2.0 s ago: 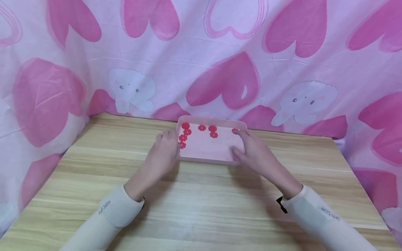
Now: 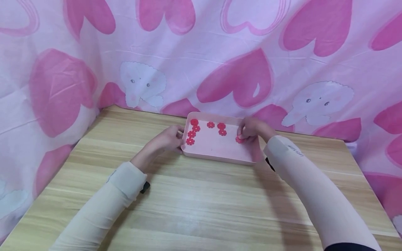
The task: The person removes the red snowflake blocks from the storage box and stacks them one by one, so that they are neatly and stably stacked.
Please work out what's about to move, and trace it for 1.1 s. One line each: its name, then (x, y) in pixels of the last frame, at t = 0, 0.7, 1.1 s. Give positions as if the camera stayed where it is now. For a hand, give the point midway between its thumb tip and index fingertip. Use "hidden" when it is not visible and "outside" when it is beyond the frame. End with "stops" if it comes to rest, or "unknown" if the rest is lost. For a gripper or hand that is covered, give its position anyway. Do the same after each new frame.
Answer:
red snowflake block: (239, 139) (242, 133) (257, 130)
right hand: (242, 138) (244, 131) (260, 129)

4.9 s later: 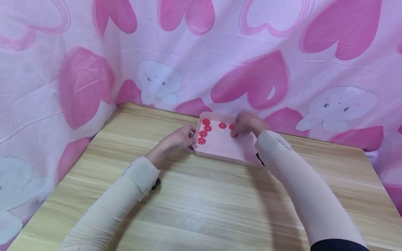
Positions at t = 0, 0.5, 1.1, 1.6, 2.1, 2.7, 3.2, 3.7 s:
red snowflake block: (233, 135) (232, 134) (235, 135) (243, 130) (262, 124) (286, 129) (291, 145) (290, 151)
right hand: (233, 134) (234, 135) (236, 134) (245, 129) (263, 123) (288, 128) (296, 145) (294, 150)

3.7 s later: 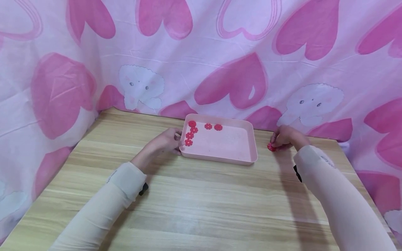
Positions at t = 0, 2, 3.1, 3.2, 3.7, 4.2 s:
right hand: (275, 146) (228, 126) (221, 132) (221, 132) (223, 132) (225, 129)

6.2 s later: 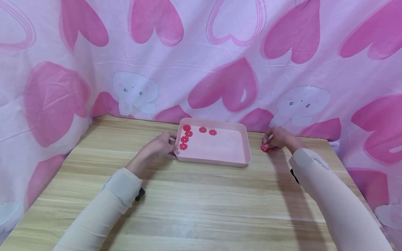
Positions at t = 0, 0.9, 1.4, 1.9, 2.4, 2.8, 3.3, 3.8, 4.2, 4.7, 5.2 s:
red snowflake block: (213, 132) (213, 132) (213, 132) (213, 132) (213, 132) (212, 132) (212, 135) (213, 136) (214, 135) (225, 130) (240, 129)
right hand: (268, 147) (268, 145) (260, 134) (238, 127) (219, 129) (213, 133) (214, 137) (213, 136) (216, 133) (227, 129) (244, 128)

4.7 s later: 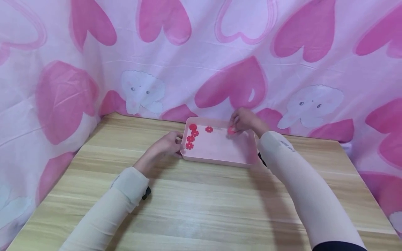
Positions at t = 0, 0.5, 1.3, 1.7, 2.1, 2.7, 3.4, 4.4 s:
red snowflake block: (232, 130) (248, 129) (272, 143) (273, 147) stops
right hand: (234, 129) (252, 128) (276, 141) (277, 146) (276, 148) (273, 141) (233, 126) (210, 135)

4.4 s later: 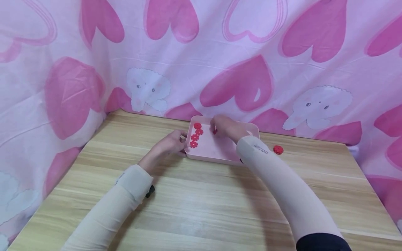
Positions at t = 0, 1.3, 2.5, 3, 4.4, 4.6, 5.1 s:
red snowflake block: (214, 130) (220, 132) (239, 129) (254, 128) (279, 147) stops
right hand: (214, 134) (221, 131) (239, 127) (254, 126) (282, 144) (280, 143) (258, 129)

